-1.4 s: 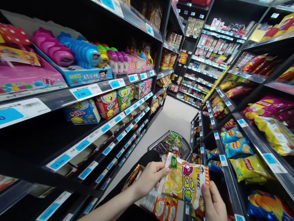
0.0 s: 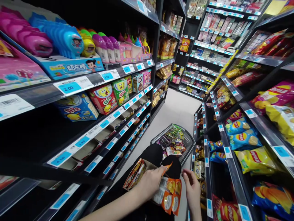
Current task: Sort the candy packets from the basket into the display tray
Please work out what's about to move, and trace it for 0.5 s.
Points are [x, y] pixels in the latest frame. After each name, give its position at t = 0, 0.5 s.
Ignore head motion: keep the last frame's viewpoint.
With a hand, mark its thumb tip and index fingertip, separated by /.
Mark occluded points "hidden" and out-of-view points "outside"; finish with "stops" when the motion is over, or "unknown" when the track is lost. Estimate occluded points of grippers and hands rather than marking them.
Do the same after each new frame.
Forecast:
orange QQ gummy candy packet: [164, 175] [183, 192]
left hand: [162, 175]/[168, 170] [171, 180]/[178, 178]
right hand: [184, 173]/[183, 169] [190, 187]/[188, 182]

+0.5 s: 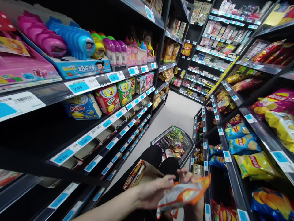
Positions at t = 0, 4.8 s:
left hand: [173, 181]/[179, 179] [180, 213]/[189, 186]

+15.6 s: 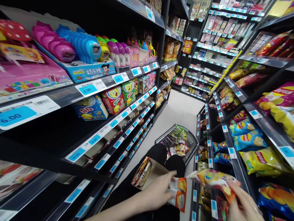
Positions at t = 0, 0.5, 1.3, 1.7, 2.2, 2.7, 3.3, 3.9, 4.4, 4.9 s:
orange QQ gummy candy packet: [177, 192] [177, 186] [176, 181] [183, 184] [180, 204] [177, 165] [179, 181] [182, 182] [180, 189] [183, 188]
left hand: [174, 196]/[179, 175] [180, 208]/[185, 183] [175, 176]/[178, 168] [177, 183]/[178, 166] [178, 217]/[178, 206] [176, 166]/[176, 159] [170, 178]/[172, 170] [171, 173]/[167, 175] [174, 185]/[163, 182] [178, 181]/[168, 180]

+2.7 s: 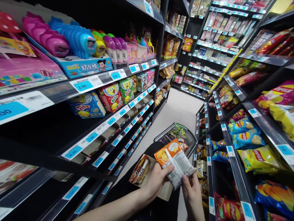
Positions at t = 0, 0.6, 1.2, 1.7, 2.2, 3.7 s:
orange QQ gummy candy packet: [175, 163] [177, 179] [180, 180] [178, 187] [180, 186] [181, 194]
left hand: [174, 165]/[174, 157] [168, 177]/[170, 168] [169, 172]/[165, 174] [171, 183]/[161, 180] [175, 180]/[166, 178] [172, 187]/[165, 195]
right hand: [188, 177]/[191, 163] [189, 198]/[191, 173] [190, 198]/[192, 180] [194, 197]/[187, 191] [200, 199]/[193, 203] [203, 203]/[196, 219]

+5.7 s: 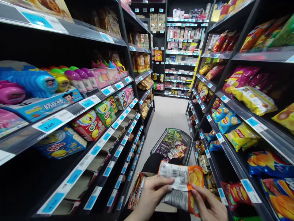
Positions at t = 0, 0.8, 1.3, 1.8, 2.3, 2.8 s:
orange QQ gummy candy packet: [181, 186] [183, 196] [187, 189] [194, 164] [174, 150] [174, 150]
orange QQ gummy candy packet: hidden hidden [141, 190] [141, 191] [143, 187] [164, 196]
left hand: [173, 186]/[174, 182] [165, 185]/[169, 179] [172, 188]/[169, 203] [141, 190]/[135, 194] [138, 190]/[141, 192] [152, 183]/[158, 185]
right hand: [194, 190]/[192, 188] [207, 194]/[200, 187] [202, 183]/[201, 186] [203, 158]/[204, 157] [183, 157]/[182, 158] [174, 185]/[159, 179]

